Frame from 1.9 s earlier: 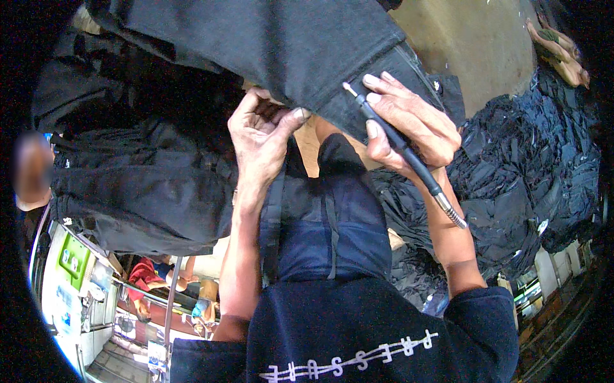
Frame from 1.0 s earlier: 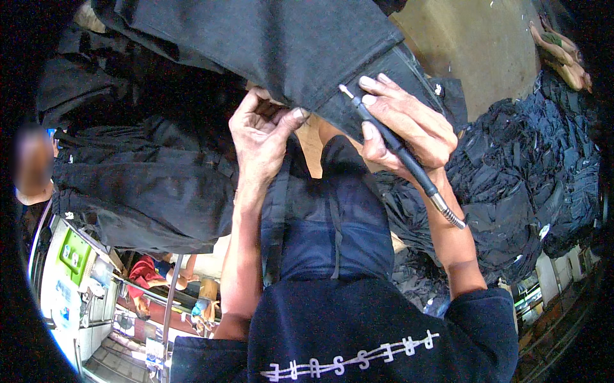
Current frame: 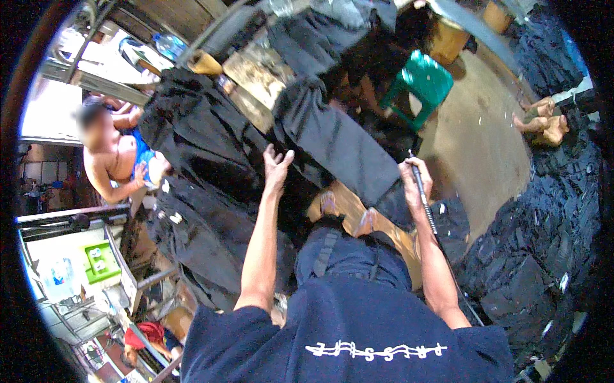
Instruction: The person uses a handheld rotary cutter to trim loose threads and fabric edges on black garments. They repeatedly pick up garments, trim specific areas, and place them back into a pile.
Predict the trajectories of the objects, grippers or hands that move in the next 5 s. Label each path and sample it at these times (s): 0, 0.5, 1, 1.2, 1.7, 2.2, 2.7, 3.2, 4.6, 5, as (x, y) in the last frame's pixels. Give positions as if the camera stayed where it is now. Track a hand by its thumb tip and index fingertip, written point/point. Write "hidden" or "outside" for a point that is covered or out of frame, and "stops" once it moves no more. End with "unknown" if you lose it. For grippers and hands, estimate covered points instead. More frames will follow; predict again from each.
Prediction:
pen-shaped rotary tool with flexible cable: (421, 190) (431, 201) (520, 224) (528, 182) (407, 209) (379, 180) (363, 178) (362, 176) (363, 168) (362, 166)
black shorts: (336, 144) (342, 151) (426, 215) (433, 191) (364, 162) (352, 150) (348, 148) (349, 149) (348, 145) (348, 144)
left hand: (294, 151)/(272, 144) (286, 134)/(279, 123) (411, 194)/(396, 173) (404, 171)/(386, 159) (348, 130)/(328, 110) (339, 163)/(324, 141) (335, 166)/(319, 140) (336, 163)/(318, 141) (338, 165)/(314, 141) (336, 168)/(319, 145)
right hand: (404, 167)/(410, 162) (414, 186)/(420, 180) (518, 204)/(521, 203) (520, 151)/(524, 150) (385, 201)/(392, 190) (367, 169)/(366, 157) (348, 168)/(345, 158) (348, 167)/(345, 159) (351, 161)/(349, 152) (351, 158)/(350, 150)

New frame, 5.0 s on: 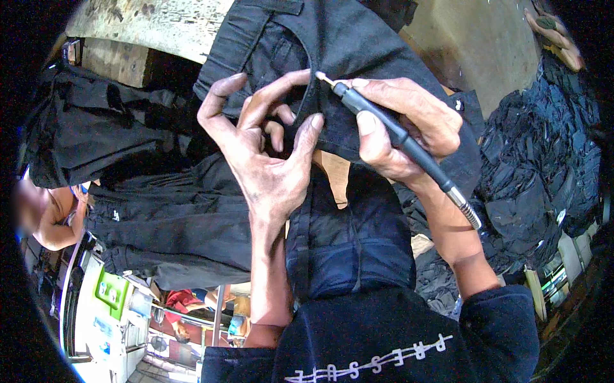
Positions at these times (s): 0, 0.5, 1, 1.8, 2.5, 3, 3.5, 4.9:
pen-shaped rotary tool with flexible cable: (401, 140) (400, 133) (406, 126) (483, 176) (483, 171) (447, 200) stops
black shorts: (341, 57) (337, 50) (342, 49) (358, 98) (339, 92) (351, 112) (357, 118) (361, 120)
left hand: (319, 119)/(261, 78) (319, 115)/(246, 77) (317, 119)/(260, 68) (358, 137)/(320, 119) (396, 155)/(340, 125) (385, 163)/(346, 139) stops
right hand: (361, 106)/(360, 87) (368, 100)/(362, 78) (361, 90)/(364, 72) (440, 157)/(469, 135) (452, 135)/(459, 118) (423, 181)/(424, 173) (426, 176)/(427, 171) (428, 177)/(427, 169)

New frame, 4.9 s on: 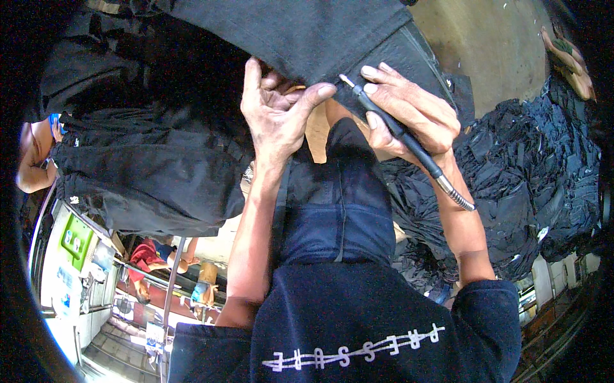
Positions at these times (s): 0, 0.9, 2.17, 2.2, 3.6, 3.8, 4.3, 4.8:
pen-shaped rotary tool with flexible cable: (403, 136) (417, 126) (428, 121) (428, 121) (404, 130) (404, 129) (418, 121) (446, 105)
black shorts: (297, 34) (298, 36) (296, 42) (296, 41) (307, 35) (307, 36) (307, 37) (288, 23)
left hand: (328, 85)/(281, 51) (319, 91)/(297, 96) (308, 90)/(301, 85) (308, 91)/(302, 86) (309, 85)/(301, 77) (309, 85)/(301, 77) (309, 83)/(300, 76) (304, 88)/(297, 83)
right hand: (377, 104)/(371, 87) (394, 91)/(394, 71) (402, 88)/(405, 68) (403, 88)/(407, 68) (376, 103)/(366, 87) (376, 101)/(368, 85) (393, 87)/(392, 67) (434, 67)/(440, 45)

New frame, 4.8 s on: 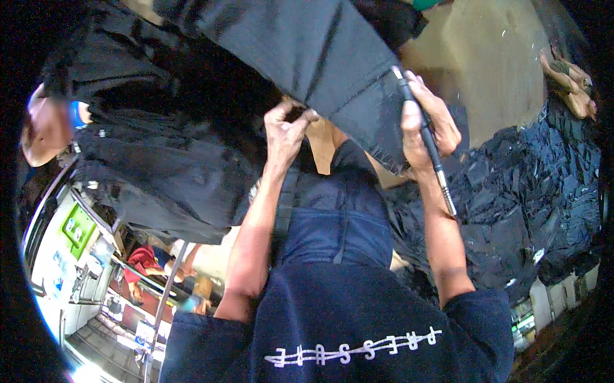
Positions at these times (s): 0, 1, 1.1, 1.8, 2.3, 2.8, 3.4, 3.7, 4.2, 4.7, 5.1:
pen-shaped rotary tool with flexible cable: (422, 129) (447, 196) (458, 220) (475, 202) (446, 135) (405, 220) (424, 230) (446, 207) (363, 175) (310, 56) (371, 91)
black shorts: (302, 53) (334, 62) (356, 82) (397, 84) (362, 30) stops
black shorts with white logo: (459, 124) (459, 124) (459, 124) (459, 124) (459, 124) (459, 124) (451, 152) (484, 160) (411, 148) (380, 75) (319, 36)
left hand: (313, 115)/(307, 110) outside (339, 11)/(341, 26) (454, 47)/(448, 32) outside (410, 83)/(414, 75) (434, 128)/(446, 128) (453, 181)/(467, 184) (401, 68)/(441, 100) outside (213, 1)/outside
right hand: (412, 100)/(418, 82) (465, 176)/(472, 176) (476, 205)/(481, 205) (486, 183)/(494, 185) (452, 113)/(462, 118) (422, 204)/(418, 202) (430, 212)/(431, 215) (448, 188)/(460, 200) (351, 160)/(375, 155) (292, 34)/(326, 28) (334, 74)/(370, 55)

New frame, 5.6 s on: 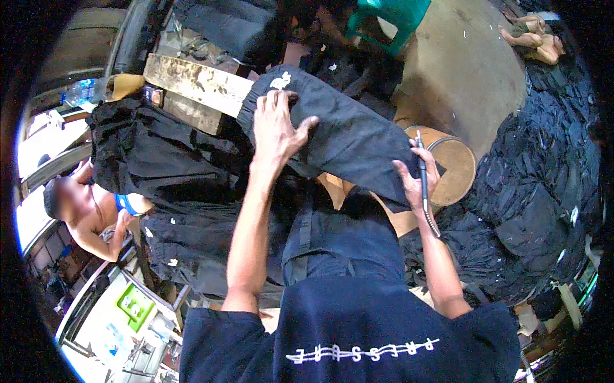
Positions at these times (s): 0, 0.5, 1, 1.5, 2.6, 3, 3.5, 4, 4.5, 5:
pen-shaped rotary tool with flexible cable: (423, 177) (452, 187) (329, 143) (330, 145) (335, 144) (337, 144) (339, 142) (342, 141) (345, 139) (348, 136)
black shorts with white logo: (336, 134) (329, 137) (265, 106) (260, 108) (270, 97) (282, 94) (293, 94) (305, 96) stops
left hand: (312, 120)/(291, 95) (303, 121)/(288, 95) (297, 125)/(279, 92) (296, 125)/(277, 91) (298, 126)/(275, 93) (298, 126)/(275, 94) (297, 128)/(274, 96) stops
right hand: (396, 161)/(414, 149) (428, 161)/(442, 152) (311, 130)/(307, 114) (312, 133)/(306, 120) (315, 131)/(312, 118) (319, 130)/(315, 117) (320, 128)/(317, 115) (323, 127)/(321, 113) (325, 124)/(325, 112) (329, 119)/(329, 106)

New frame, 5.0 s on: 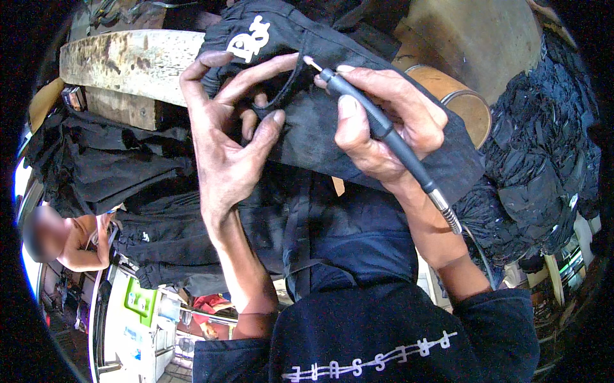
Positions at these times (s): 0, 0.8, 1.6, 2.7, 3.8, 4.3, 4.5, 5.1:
pen-shaped rotary tool with flexible cable: (388, 134) (393, 125) (421, 98) (402, 138) (413, 144) (465, 140) (479, 180) (482, 163)
black shorts with white logo: (331, 101) (326, 103) (359, 102) (326, 124) (323, 124) (340, 117) (333, 111) (334, 104)
left hand: (281, 114)/(228, 58) (276, 115)/(267, 55) (280, 90)/(217, 70) (297, 46)/outside (287, 45)/(214, 5) (286, 26)/(238, 14) (215, 8)/(183, 10) (279, 107)/(248, 109)
right hand: (348, 93)/(349, 67) (356, 81)/(358, 53) (365, 67)/(400, 42) (362, 103)/(354, 84) (376, 111)/(372, 95) (434, 105)/(435, 82) (437, 150)/(461, 125) (444, 141)/(462, 122)

